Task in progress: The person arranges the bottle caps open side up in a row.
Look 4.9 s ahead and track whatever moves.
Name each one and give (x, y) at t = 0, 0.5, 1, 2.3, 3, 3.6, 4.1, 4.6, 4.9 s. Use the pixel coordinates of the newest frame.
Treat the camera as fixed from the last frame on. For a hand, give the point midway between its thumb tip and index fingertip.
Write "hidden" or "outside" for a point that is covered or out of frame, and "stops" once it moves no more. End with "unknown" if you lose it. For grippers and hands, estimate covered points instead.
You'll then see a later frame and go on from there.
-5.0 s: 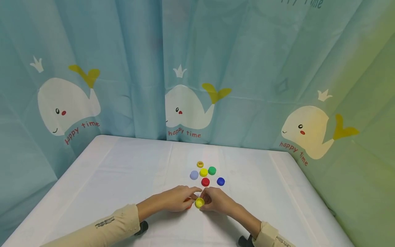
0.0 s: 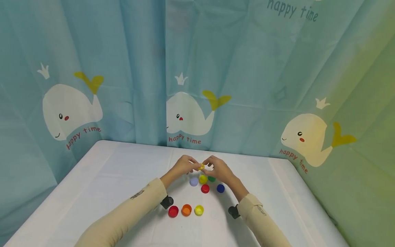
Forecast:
small gold bottle cap: (202, 167) (200, 173) hidden (209, 195) (210, 205) (208, 210) stops
left hand: (199, 166) (199, 175) (200, 181) (207, 199) (206, 207) (204, 211) (204, 204) (194, 182) (191, 181)
right hand: (202, 169) (200, 175) (202, 183) (210, 199) (212, 210) (210, 214) (210, 207) (202, 185) (198, 181)

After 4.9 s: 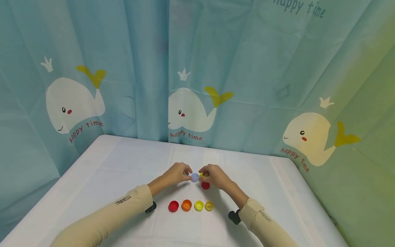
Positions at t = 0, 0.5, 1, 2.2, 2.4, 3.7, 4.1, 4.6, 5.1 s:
lavender bottle cap: (195, 177) (195, 176) (194, 177) (193, 175) (194, 176) (202, 181) (208, 186) (212, 191) (216, 196)
left hand: (191, 178) (193, 179) (193, 178) (193, 175) (194, 177) (202, 182) (206, 189) (209, 193) (213, 191)
right hand: (199, 178) (196, 179) (195, 180) (195, 179) (194, 179) (203, 183) (208, 189) (212, 195) (217, 198)

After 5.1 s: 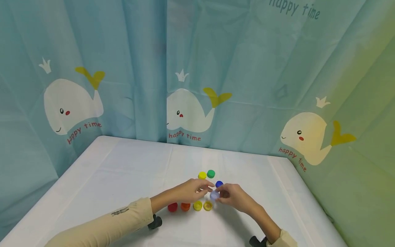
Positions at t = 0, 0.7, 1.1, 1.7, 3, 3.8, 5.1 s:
lavender bottle cap: (215, 196) (217, 202) stops
left hand: (211, 191) (211, 200) (212, 203) (213, 203) (198, 176) (199, 176) (199, 171)
right hand: (215, 198) (219, 205) (218, 207) (218, 208) (210, 179) (204, 177) (201, 173)

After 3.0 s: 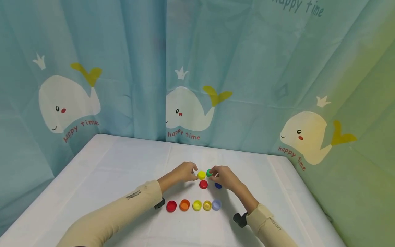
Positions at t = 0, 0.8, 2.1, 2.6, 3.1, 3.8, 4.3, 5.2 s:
yellow bottle cap: (202, 175) (201, 174) (200, 168) (197, 167) (196, 165) (197, 176) (200, 179) (214, 190)
left hand: (197, 176) (198, 176) (199, 171) (196, 167) (197, 165) (196, 177) (199, 181) (207, 191)
right hand: (209, 178) (203, 177) (201, 172) (197, 170) (197, 167) (198, 180) (199, 182) (215, 193)

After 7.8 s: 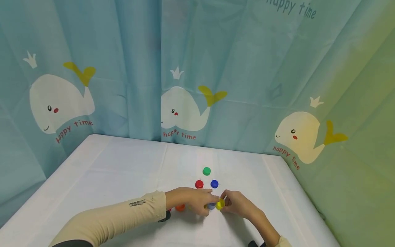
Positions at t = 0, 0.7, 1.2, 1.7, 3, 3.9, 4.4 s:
red bottle cap: (199, 184) (199, 184) (199, 184) (199, 183) (197, 171) (199, 172) (205, 175)
left hand: (214, 208) (205, 184) (196, 182) (196, 187) (197, 171) (198, 174) (205, 179)
right hand: (221, 207) (217, 188) (205, 185) (201, 187) (198, 175) (200, 178) (208, 181)

